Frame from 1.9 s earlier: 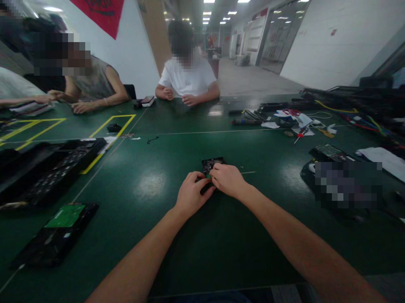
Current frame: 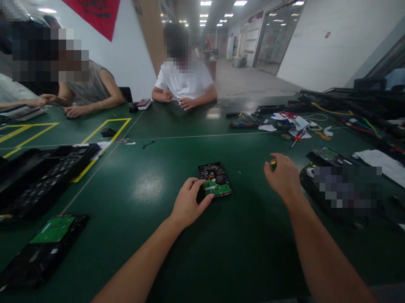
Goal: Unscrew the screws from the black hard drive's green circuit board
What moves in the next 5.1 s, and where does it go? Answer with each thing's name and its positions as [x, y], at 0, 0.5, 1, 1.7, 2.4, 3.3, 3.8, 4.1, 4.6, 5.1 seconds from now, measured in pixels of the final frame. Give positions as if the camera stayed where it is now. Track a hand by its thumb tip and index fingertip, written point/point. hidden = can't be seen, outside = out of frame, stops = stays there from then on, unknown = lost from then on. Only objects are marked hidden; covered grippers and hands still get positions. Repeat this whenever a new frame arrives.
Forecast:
black hard drive with green circuit board: [215, 180] [215, 180] [216, 175] [220, 175] [216, 173] [218, 173] [218, 174] [216, 173] [216, 172] [214, 169]
yellow and black screwdriver: [273, 165] [252, 167] [245, 164] [216, 153] [196, 135] [201, 140] [199, 139] [203, 142] [198, 141] [199, 142]
left hand: [210, 194]/[207, 180] [210, 200]/[206, 186] [217, 194]/[211, 181] [222, 148]/[218, 148] [203, 133]/[201, 128] [208, 139]/[207, 136] [206, 138]/[206, 135] [209, 143]/[209, 140] [205, 142]/[205, 137] [204, 142]/[205, 133]
right hand: [267, 162]/[270, 154] [249, 168]/[246, 158] [240, 166]/[243, 152] [236, 169]/[236, 159] [234, 169]/[233, 173] [233, 171]/[232, 173] [234, 171]/[232, 173] [229, 172]/[232, 167] [224, 185]/[221, 177] [221, 182]/[219, 174]

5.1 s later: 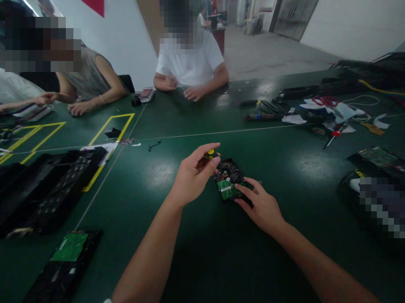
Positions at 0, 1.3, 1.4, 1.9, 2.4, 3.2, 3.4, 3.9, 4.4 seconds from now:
left hand: [220, 160]/[221, 145] [219, 159]/[220, 143] [219, 159]/[220, 144] [218, 159]/[219, 144] [218, 160]/[220, 144] [220, 161]/[221, 148] [224, 161]/[227, 151] [218, 145]/[222, 142] [227, 146]/[229, 151]
right hand: [239, 198]/[236, 185] [239, 193]/[235, 182] [239, 194]/[235, 182] [239, 193]/[235, 182] [239, 193]/[235, 182] [237, 195]/[235, 181] [238, 193]/[236, 181] [236, 189]/[235, 177] [237, 191]/[235, 177]

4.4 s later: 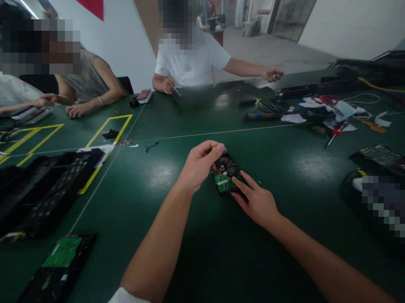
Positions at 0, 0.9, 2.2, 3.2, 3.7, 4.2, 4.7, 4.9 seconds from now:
left hand: [223, 145]/[225, 150] [217, 147]/[222, 147] [218, 146]/[225, 146] [222, 148]/[223, 141] [222, 147]/[224, 144] [218, 147]/[223, 143] [220, 149]/[225, 146] [217, 148]/[219, 147]
right hand: [235, 191]/[233, 177] [236, 191]/[236, 175] [236, 188]/[233, 178] [234, 192]/[226, 182] stops

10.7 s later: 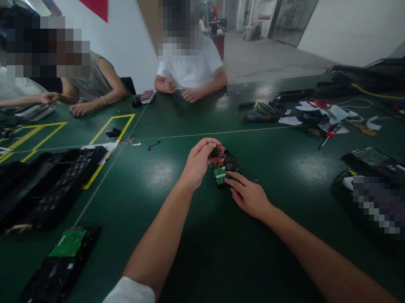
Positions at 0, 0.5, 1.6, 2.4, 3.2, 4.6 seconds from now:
left hand: [214, 143]/[220, 144] [215, 143]/[220, 145] [217, 145]/[224, 146] [223, 147]/[225, 147] [217, 145]/[223, 145] [223, 145]/[227, 145]

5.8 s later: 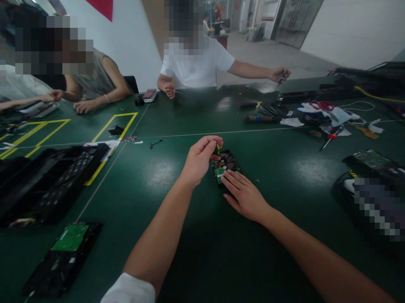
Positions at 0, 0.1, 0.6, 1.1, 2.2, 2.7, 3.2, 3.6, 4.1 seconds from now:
left hand: [216, 141]/[223, 141] [216, 141]/[224, 141] [226, 147]/[229, 147] [221, 146]/[221, 146] [219, 146]/[227, 146] [227, 150]/[226, 151] [226, 149]/[226, 148] [221, 146]/[226, 148] [218, 144]/[221, 148]

